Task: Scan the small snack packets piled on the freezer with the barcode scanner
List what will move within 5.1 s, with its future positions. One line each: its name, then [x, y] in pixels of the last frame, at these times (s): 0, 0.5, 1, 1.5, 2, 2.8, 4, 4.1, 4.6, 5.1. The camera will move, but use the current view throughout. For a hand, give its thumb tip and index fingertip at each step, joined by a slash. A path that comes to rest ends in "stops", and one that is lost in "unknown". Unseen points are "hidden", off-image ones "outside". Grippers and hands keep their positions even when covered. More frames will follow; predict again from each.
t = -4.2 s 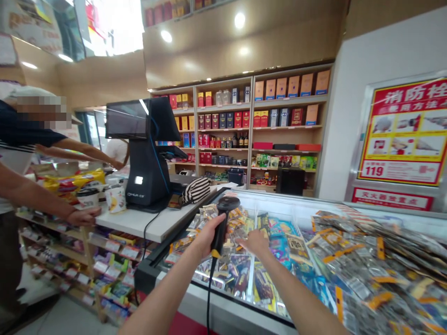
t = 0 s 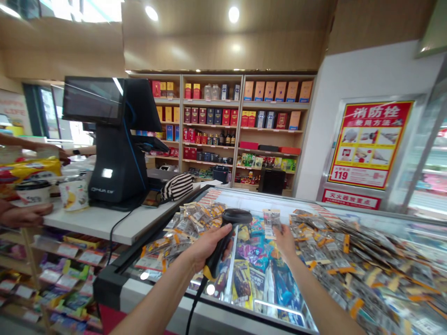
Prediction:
black and yellow barcode scanner: [223, 240] [230, 231] [232, 229] [224, 233] [214, 233] [186, 237] [180, 250] [194, 248] [214, 242] [201, 240]
small clear and orange snack packet: [272, 223] [273, 220] [274, 216] [272, 219] [267, 219] [305, 221] hidden hidden hidden hidden
small clear and orange snack packet: hidden hidden hidden hidden hidden hidden [250, 225] [257, 222] [268, 226] [315, 228]
left hand: [231, 224]/[234, 236] [236, 216]/[241, 227] [237, 214]/[241, 225] [229, 219]/[233, 229] [220, 219]/[224, 230] [193, 221]/[197, 233] [186, 233]/[192, 246] [200, 232]/[204, 247] [219, 227]/[226, 236] [207, 224]/[209, 237]
right hand: [274, 227]/[274, 224] [275, 223]/[276, 221] [276, 219]/[276, 218] [274, 221]/[275, 220] [270, 222]/[270, 221] [299, 222]/[302, 216] [255, 231]/[258, 232] [262, 229]/[265, 230] [271, 231]/[274, 232] [320, 225]/[324, 225]

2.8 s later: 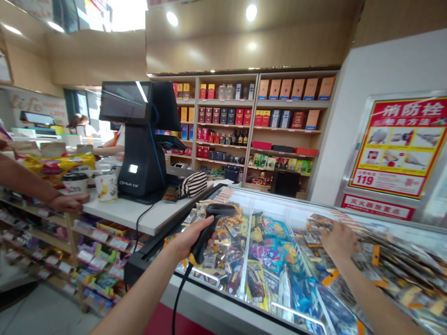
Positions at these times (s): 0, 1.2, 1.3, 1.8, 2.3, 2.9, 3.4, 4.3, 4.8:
black and yellow barcode scanner: [207, 232] [203, 244] [216, 243] [234, 239] [221, 235] [207, 233] [171, 233] [189, 239] [212, 237]
small clear and orange snack packet: hidden [266, 225] [273, 224] [285, 228] [337, 234] hidden hidden hidden hidden
small clear and orange snack packet: hidden hidden hidden hidden hidden hidden hidden [249, 235] [276, 236]
left hand: [213, 217]/[217, 229] [208, 228]/[213, 240] [221, 228]/[225, 243] [240, 225]/[246, 234] [226, 221]/[228, 234] [212, 221]/[214, 231] [177, 219]/[182, 228] [195, 222]/[199, 234] [218, 221]/[220, 234]
right hand: [320, 227]/[323, 221] [272, 232]/[275, 233] [279, 231]/[282, 232] [289, 234]/[291, 235] [343, 232]/[348, 233] unknown

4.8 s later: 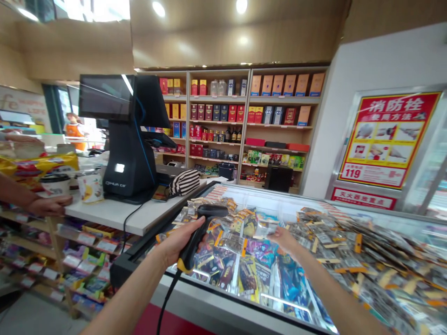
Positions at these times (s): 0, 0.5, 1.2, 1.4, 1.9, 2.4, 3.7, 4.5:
black and yellow barcode scanner: [198, 234] [222, 233] [214, 235] [219, 234] [230, 234] [229, 232] [186, 234] [193, 238]
small clear and orange snack packet: [266, 231] [278, 217] hidden hidden hidden hidden hidden hidden
small clear and orange snack packet: hidden hidden [264, 224] [278, 218] [279, 218] [280, 218] hidden hidden
small clear and orange snack packet: hidden hidden hidden hidden hidden hidden [246, 239] [265, 236]
left hand: [205, 219]/[207, 231] [227, 218]/[232, 229] [220, 219]/[225, 230] [224, 218]/[228, 231] [234, 219]/[236, 230] [234, 216]/[237, 228] [194, 219]/[198, 229] [201, 222]/[201, 235]
right hand: [267, 236]/[266, 237] [280, 227]/[282, 231] [272, 235]/[271, 231] [280, 221]/[280, 222] [281, 222]/[281, 222] [283, 222]/[282, 223] [246, 234]/[248, 234] [264, 237]/[271, 235]

